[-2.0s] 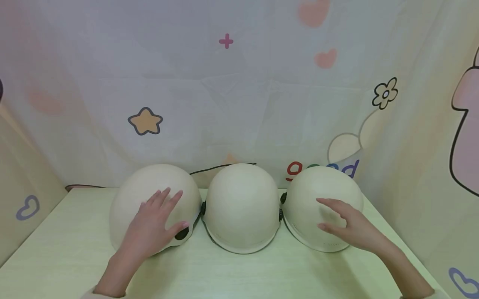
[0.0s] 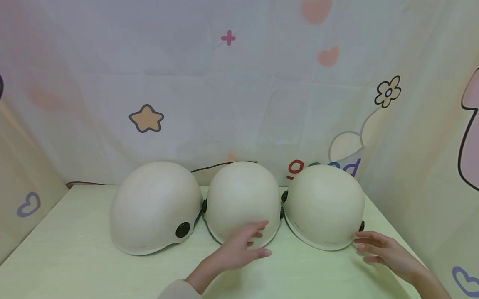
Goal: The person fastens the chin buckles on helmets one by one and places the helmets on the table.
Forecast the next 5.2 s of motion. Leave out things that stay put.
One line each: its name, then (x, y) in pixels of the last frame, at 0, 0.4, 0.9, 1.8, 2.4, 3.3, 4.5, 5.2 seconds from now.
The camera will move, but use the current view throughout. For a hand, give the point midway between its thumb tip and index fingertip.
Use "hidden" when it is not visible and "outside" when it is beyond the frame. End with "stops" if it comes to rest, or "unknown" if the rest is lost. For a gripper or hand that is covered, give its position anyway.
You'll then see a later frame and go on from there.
cream helmet with black lining and chin strap: (325, 207) (325, 207) (325, 207) (325, 207) (325, 207) (324, 201) (323, 192) (327, 193)
left hand: (270, 229) (284, 231) (293, 228) (297, 226) (298, 227) (302, 220) (305, 219) (302, 212)
right hand: (351, 234) (354, 233) (354, 234) (353, 235) (351, 235) (351, 226) (348, 210) (352, 201)

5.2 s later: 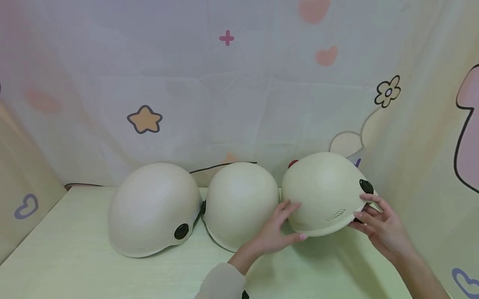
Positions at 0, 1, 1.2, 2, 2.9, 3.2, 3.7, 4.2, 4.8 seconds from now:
cream helmet with black lining and chin strap: (326, 194) (324, 203) (323, 206) (316, 212) (316, 213) (316, 212) (330, 210) (334, 212) (335, 215)
right hand: (352, 202) (340, 200) (340, 201) (334, 203) (340, 214) (338, 218) (324, 230) (325, 242) (323, 247)

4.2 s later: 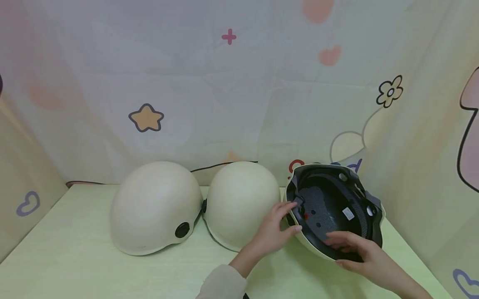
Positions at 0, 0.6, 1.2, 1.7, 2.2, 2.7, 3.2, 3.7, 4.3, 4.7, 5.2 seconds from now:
cream helmet with black lining and chin strap: (335, 212) (335, 214) (337, 219) (340, 224) (339, 227) (339, 229) (340, 228) (339, 228) stops
right hand: (325, 242) (324, 246) (369, 211) (375, 218) (381, 210) (379, 214) (388, 230) (400, 229) (400, 215) (370, 220) (370, 227)

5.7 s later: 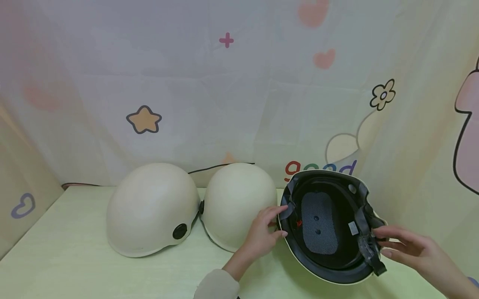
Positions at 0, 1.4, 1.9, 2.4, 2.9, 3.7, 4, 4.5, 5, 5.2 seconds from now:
right hand: (372, 235) (352, 235) (348, 235) (346, 239) (345, 245) stops

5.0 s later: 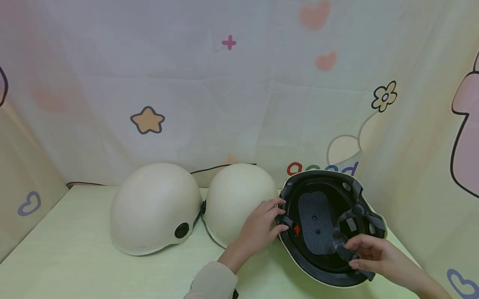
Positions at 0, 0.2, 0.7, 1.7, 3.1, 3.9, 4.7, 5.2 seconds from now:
left hand: (285, 215) (286, 215) (289, 214) (287, 221) (290, 225) (296, 215) (298, 209) (295, 209)
right hand: (344, 248) (343, 248) (330, 245) (324, 250) (326, 245) (336, 229) (326, 218) (322, 219)

